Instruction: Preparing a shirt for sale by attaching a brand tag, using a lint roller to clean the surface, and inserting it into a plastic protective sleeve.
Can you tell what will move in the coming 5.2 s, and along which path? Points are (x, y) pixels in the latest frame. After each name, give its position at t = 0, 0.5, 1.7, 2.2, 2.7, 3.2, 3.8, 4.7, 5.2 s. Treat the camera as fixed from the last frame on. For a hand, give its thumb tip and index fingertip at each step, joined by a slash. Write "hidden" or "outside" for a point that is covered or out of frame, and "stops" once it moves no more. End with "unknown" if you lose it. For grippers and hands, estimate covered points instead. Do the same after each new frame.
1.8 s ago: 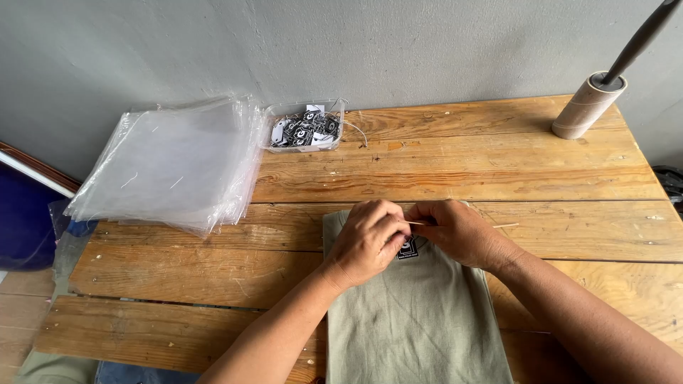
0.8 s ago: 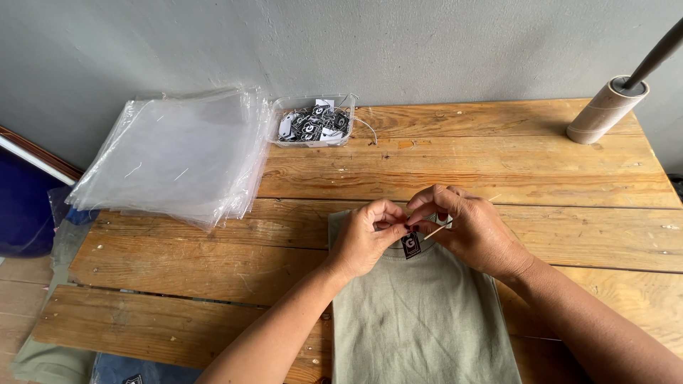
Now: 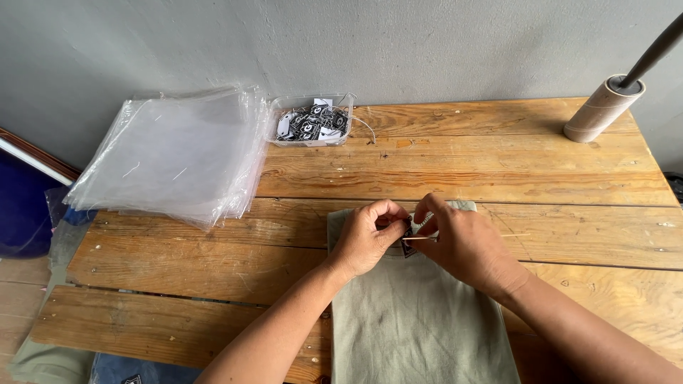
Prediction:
black brand tag: (409, 246) (402, 244) (405, 240) (402, 243) (400, 243) (398, 244) stops
thin wooden stick: (459, 237) (460, 241) (498, 223) (496, 223) (493, 222) stops
left hand: (411, 225)/(412, 220) (399, 216)/(400, 211) (401, 218)/(398, 210) (407, 227)/(397, 215) (403, 224)/(401, 218) (404, 227)/(397, 216) (400, 225)/(398, 217) (402, 236)/(394, 220) (396, 231)/(392, 219)
right hand: (410, 245)/(417, 223) (415, 252)/(421, 245) (411, 218)/(412, 215) (407, 223)/(407, 221) (409, 227)/(412, 215) (408, 231)/(412, 210) (414, 229)/(416, 205) (410, 228)/(408, 223) (415, 223)/(410, 223)

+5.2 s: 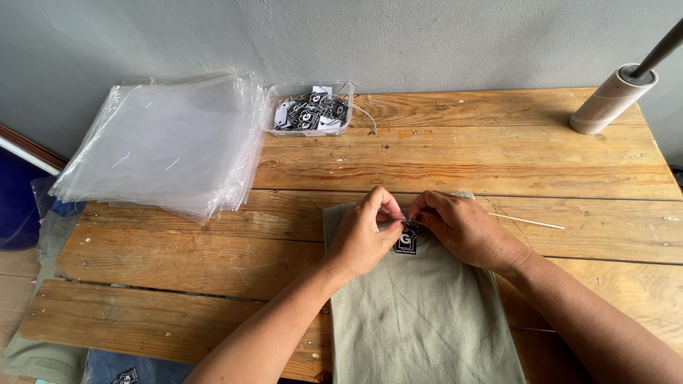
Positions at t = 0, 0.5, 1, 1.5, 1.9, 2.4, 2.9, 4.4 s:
olive green folded t-shirt: (419, 297) (419, 297) (419, 297) (419, 297) (421, 292) (407, 261) (411, 230) (406, 242)
black brand tag: (406, 240) (408, 240) (411, 242) (438, 205) stops
thin wooden stick: (495, 214) (499, 216) (502, 217) (557, 236) (538, 204) (520, 173) stops
left hand: (399, 224)/(396, 212) (405, 219)/(402, 216) (412, 220)/(414, 227) (389, 239)/(387, 234) (398, 285)/(381, 236) (407, 275)/(393, 192) (373, 183)/(360, 144) (71, 180)/(125, 154)
right hand: (419, 217)/(414, 216) (421, 215)/(418, 223) (420, 216)/(416, 226) (441, 204)/(437, 194) (501, 185)/(494, 178) (446, 220)/(444, 218) (422, 230)/(403, 192) (289, 133)/(265, 130)

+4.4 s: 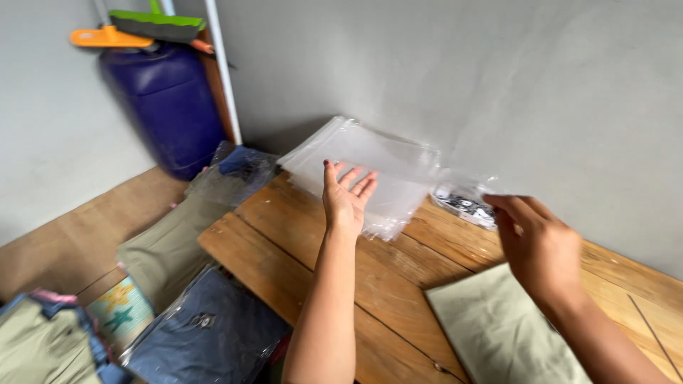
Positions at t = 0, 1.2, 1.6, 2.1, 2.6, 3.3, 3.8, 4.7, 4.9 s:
clear plastic sleeve: (411, 197) (582, 316) (575, 317) (591, 286) (582, 349) outside (562, 368) (583, 369) (589, 369)
left hand: (324, 162)/(345, 161) (531, 291)/(546, 273) (531, 300)/(532, 295) (528, 286)/(549, 270) (470, 213)/(506, 245) (506, 342)/(550, 323) (492, 265)/(493, 269) (494, 290)/(487, 302) (496, 281)/(488, 293)
right hand: (503, 209)/(487, 198) outside/(675, 363) outside/(660, 360) outside outside outside/(657, 358) outside outside outside

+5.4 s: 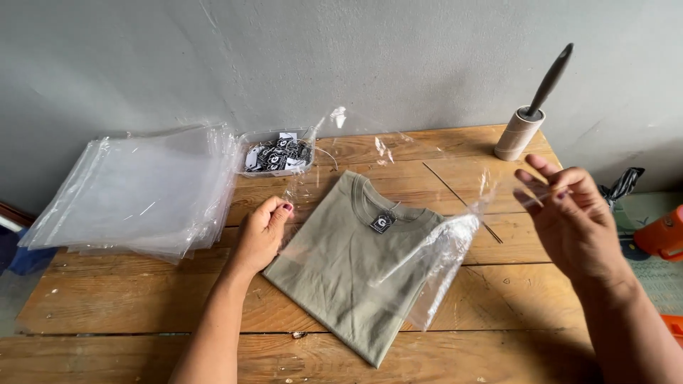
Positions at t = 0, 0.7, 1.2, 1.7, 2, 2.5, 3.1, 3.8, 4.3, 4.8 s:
olive green folded t-shirt: (361, 263) (361, 263) (361, 263) (361, 263) (361, 263) (361, 263) (352, 262) (378, 267) (382, 259) (404, 254)
thin wooden stick: (462, 202) (462, 202) (462, 202) (462, 202) (462, 202) (462, 202) (462, 202) (466, 172) (478, 178) (478, 178)
clear plastic sleeve: (390, 213) (389, 226) (360, 187) (434, 223) (450, 208) (361, 200) (233, 190) (219, 194) stops
left hand: (288, 208)/(293, 217) (295, 210)/(296, 219) (257, 199)/(266, 205) (277, 239)/(292, 211) (336, 276)/(352, 249) (234, 203)/(234, 183) (115, 223)/(109, 203) (315, 227)/(313, 218) (389, 318)/(386, 315) (397, 265)/(394, 268)
right hand: (552, 196)/(554, 194) (413, 275)/(399, 257) (489, 231)/(486, 231) (589, 200)/(587, 199) (598, 182)/(598, 184) (498, 205)/(492, 176) (379, 231)/(368, 221) (475, 196)/(465, 186) (396, 233)/(384, 202) (428, 273)/(422, 259)

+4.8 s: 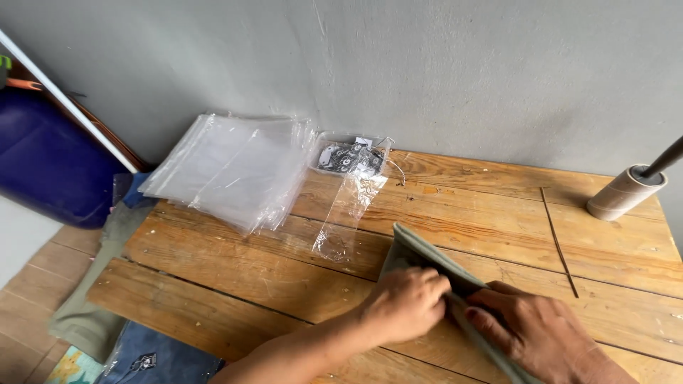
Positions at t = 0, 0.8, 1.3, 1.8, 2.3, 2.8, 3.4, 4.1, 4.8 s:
olive green folded t-shirt: (454, 293) (564, 267) (597, 264) (543, 334) (521, 304) (544, 294) (541, 285) (584, 330) (545, 305)
clear plastic sleeve: (293, 192) (327, 202) (393, 209) (389, 215) (373, 227) (389, 224) (386, 216) (392, 220) (419, 247)
left hand: (443, 300)/(439, 302) (381, 199)/(353, 190) (425, 214)/(425, 216) (430, 213)/(432, 224) (426, 228)/(425, 236) (477, 292)/(445, 243) (452, 307)/(421, 238) (432, 247)/(426, 252) (481, 293)/(474, 295)
right hand: (473, 318)/(470, 301) (531, 270)/(543, 274) (571, 282)/(573, 272) (544, 347)/(548, 345) (570, 323)/(547, 295) (566, 312)/(545, 289) (553, 301)/(537, 280) (584, 334)/(559, 324) (547, 323)/(531, 300)

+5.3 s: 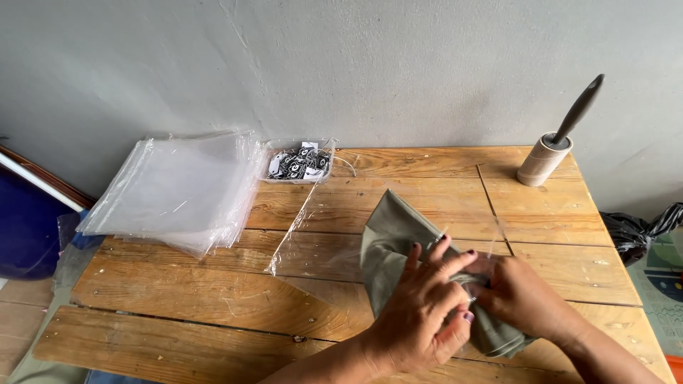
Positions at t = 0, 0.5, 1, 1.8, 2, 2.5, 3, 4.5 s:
olive green folded t-shirt: (438, 272) (407, 264) (406, 270) (381, 276) (392, 276) (392, 275) (396, 280) (405, 245)
black brand tag: hidden hidden hidden hidden (416, 288) (416, 288) (416, 288) (424, 207)
clear plastic sleeve: (384, 251) (404, 268) (401, 268) (406, 284) (411, 287) (410, 283) (413, 290) (412, 219)
left hand: (463, 317)/(456, 315) (526, 360)/(507, 361) (502, 339)/(489, 334) (449, 293)/(441, 275) (375, 231)/(370, 225) (373, 262)/(363, 223) (376, 272)/(362, 226) (350, 179)/(342, 136)
right hand: (466, 293)/(453, 280) (436, 343)/(422, 325) outside/(429, 372) (421, 325)/(390, 302) (433, 323)/(397, 298) (421, 361)/(384, 334) (463, 378)/(425, 353) (511, 176)/(507, 171)

